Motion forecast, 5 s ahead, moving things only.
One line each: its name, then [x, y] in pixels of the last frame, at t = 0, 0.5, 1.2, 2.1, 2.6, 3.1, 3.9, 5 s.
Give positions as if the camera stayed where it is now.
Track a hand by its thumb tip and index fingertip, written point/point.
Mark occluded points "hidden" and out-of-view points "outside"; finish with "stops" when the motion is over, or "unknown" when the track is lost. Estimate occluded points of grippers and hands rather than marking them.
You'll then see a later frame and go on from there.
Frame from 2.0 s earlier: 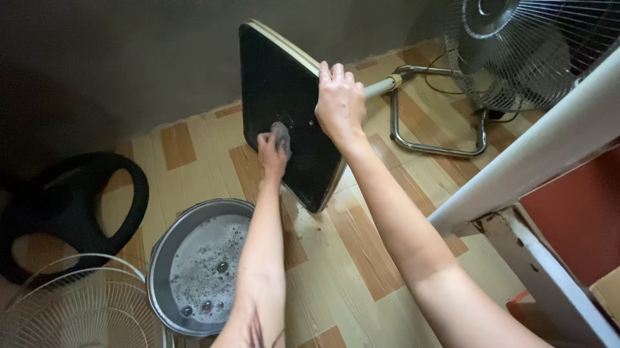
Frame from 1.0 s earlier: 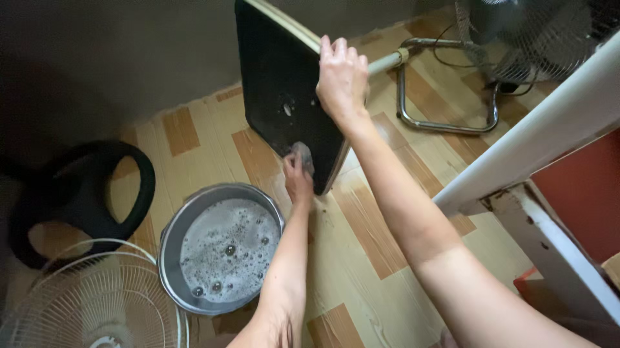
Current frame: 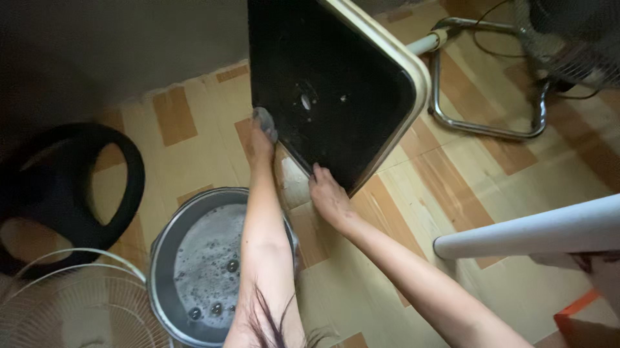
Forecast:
gray cleaning cloth: [265, 123] [282, 149] [313, 179] [279, 222] [222, 262] [218, 260] [226, 265] [230, 274]
left hand: [262, 124]/[257, 115] [277, 138]/[282, 134] [312, 184]/[312, 170] [269, 211]/[270, 218] [209, 258]/[215, 259] [222, 276]/[195, 260] [198, 276]/[188, 275] [205, 266]/[193, 269]
right hand: [311, 179]/[316, 162] [315, 191]/[315, 189] [337, 172]/[324, 162] [306, 162]/[294, 151] [236, 237]/[237, 240] [245, 255]/[214, 241] [236, 237]/[231, 226] [220, 258]/[222, 236]

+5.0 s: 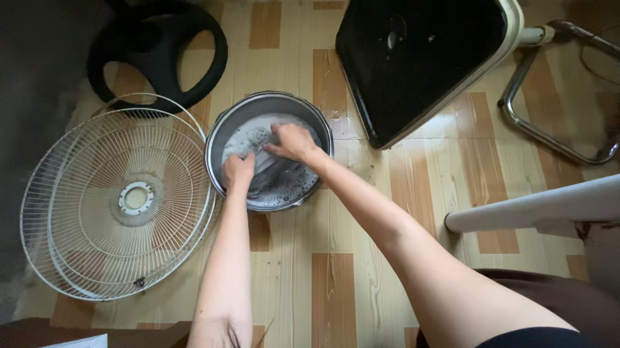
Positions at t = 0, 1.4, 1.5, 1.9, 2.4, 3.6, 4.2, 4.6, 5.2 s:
gray cleaning cloth: [269, 168] [276, 156] [276, 161] [273, 163] [266, 141] [276, 140] [264, 141] [274, 143] [281, 165]
left hand: [252, 154]/[241, 153] [253, 147]/[250, 144] [258, 156]/[248, 141] [268, 169]/[258, 155] [275, 167]/[265, 156] [262, 125]/[265, 129] [250, 130]/[246, 134] [269, 145]/[268, 148] [281, 155]/[280, 154]
right hand: [270, 148]/[277, 133] [285, 133]/[283, 127] [284, 131]/[276, 120] [282, 162]/[274, 139] [263, 102]/[263, 107] [284, 121]/[270, 126] [260, 124]/[261, 127] [273, 132]/[267, 139] [262, 148]/[265, 157]

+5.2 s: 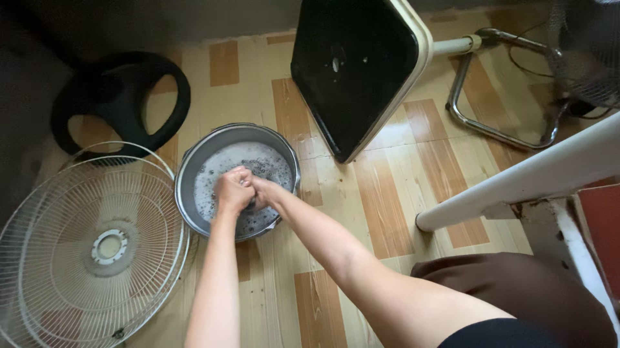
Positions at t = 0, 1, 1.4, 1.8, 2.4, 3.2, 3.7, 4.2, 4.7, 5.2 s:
gray cleaning cloth: [251, 193] [229, 142] [288, 46] [350, 2] outside outside outside outside outside outside
left hand: [247, 184]/[246, 183] [236, 133]/[219, 129] [294, 43]/[277, 46] [359, 5]/outside outside outside outside outside outside outside
right hand: [232, 180]/[236, 188] [238, 118]/[236, 111] [324, 36]/[318, 24] [375, 3]/outside outside [386, 11]/outside [383, 8]/outside [383, 10]/outside [388, 17]/outside [387, 19]/outside

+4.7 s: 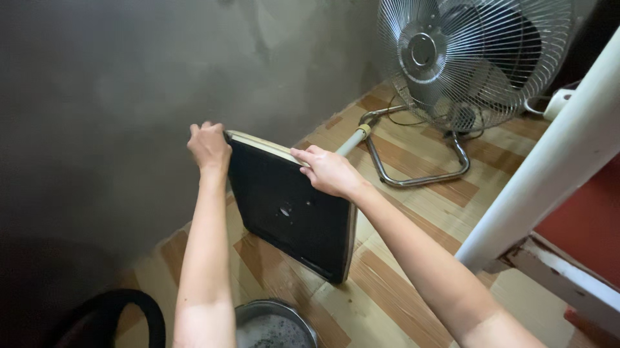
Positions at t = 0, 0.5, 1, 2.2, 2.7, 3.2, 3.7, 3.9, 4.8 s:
gray cleaning cloth: [225, 137] [230, 135] [253, 145] [315, 168] [294, 165] [332, 176] [367, 228] [372, 221] [271, 149]
left hand: [214, 135]/[217, 128] [219, 139]/[222, 135] [245, 148]/[250, 141] [307, 166]/[308, 158] [290, 151]/[288, 146] [326, 167]/[325, 165] [363, 205]/[357, 202] [358, 199]/[352, 194] [268, 160]/[270, 138]
right hand: [303, 170]/[292, 152] [303, 171]/[292, 152] [311, 146]/[300, 127] [321, 154]/[316, 155] [335, 147]/[328, 153] [334, 141]/[328, 141] [355, 161]/[348, 152] [368, 202]/[355, 182] [269, 146]/[281, 143]

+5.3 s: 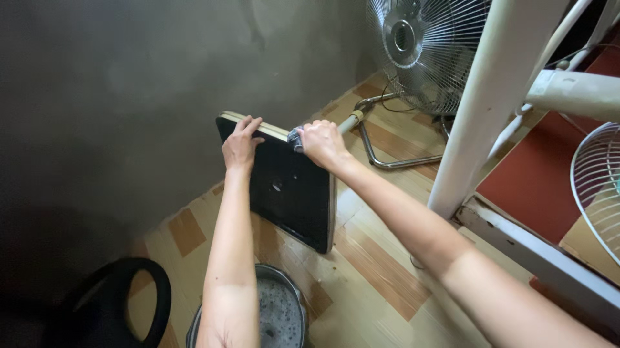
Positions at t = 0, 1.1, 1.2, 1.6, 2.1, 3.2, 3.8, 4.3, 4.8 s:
gray cleaning cloth: [296, 139] [320, 143] [332, 155] [314, 130] [289, 132] [228, 107] [287, 132] [234, 111] [232, 141]
left hand: [261, 140]/[259, 119] [252, 128]/[257, 115] [257, 135]/[257, 114] [260, 134]/[251, 113] [292, 145]/[285, 117] [228, 109]/[223, 104] [287, 143]/[287, 127] [235, 117]/[224, 109] [245, 153]/[240, 143]
right hand: [297, 129]/[307, 134] [328, 141]/[337, 144] [339, 155]/[346, 157] [319, 121]/[330, 114] [298, 132]/[313, 102] [299, 132]/[297, 127] stops

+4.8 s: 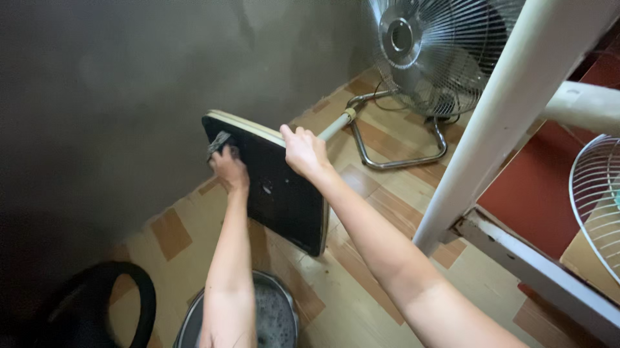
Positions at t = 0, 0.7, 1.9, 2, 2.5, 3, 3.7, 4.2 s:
gray cleaning cloth: [221, 146] [258, 179] [271, 197] [271, 198] [268, 196] [269, 195] [260, 185] [249, 179]
left hand: [234, 159]/[229, 148] [246, 150]/[246, 152] [271, 144]/[273, 140] [268, 143]/[271, 139] [268, 138]/[264, 131] [271, 136]/[267, 131] [241, 123]/[237, 118] [224, 117]/[221, 112]
right hand: [293, 144]/[287, 134] [295, 146]/[287, 135] [291, 145]/[284, 135] [290, 144]/[285, 135] [284, 139]/[281, 132] [280, 135]/[283, 132] stops

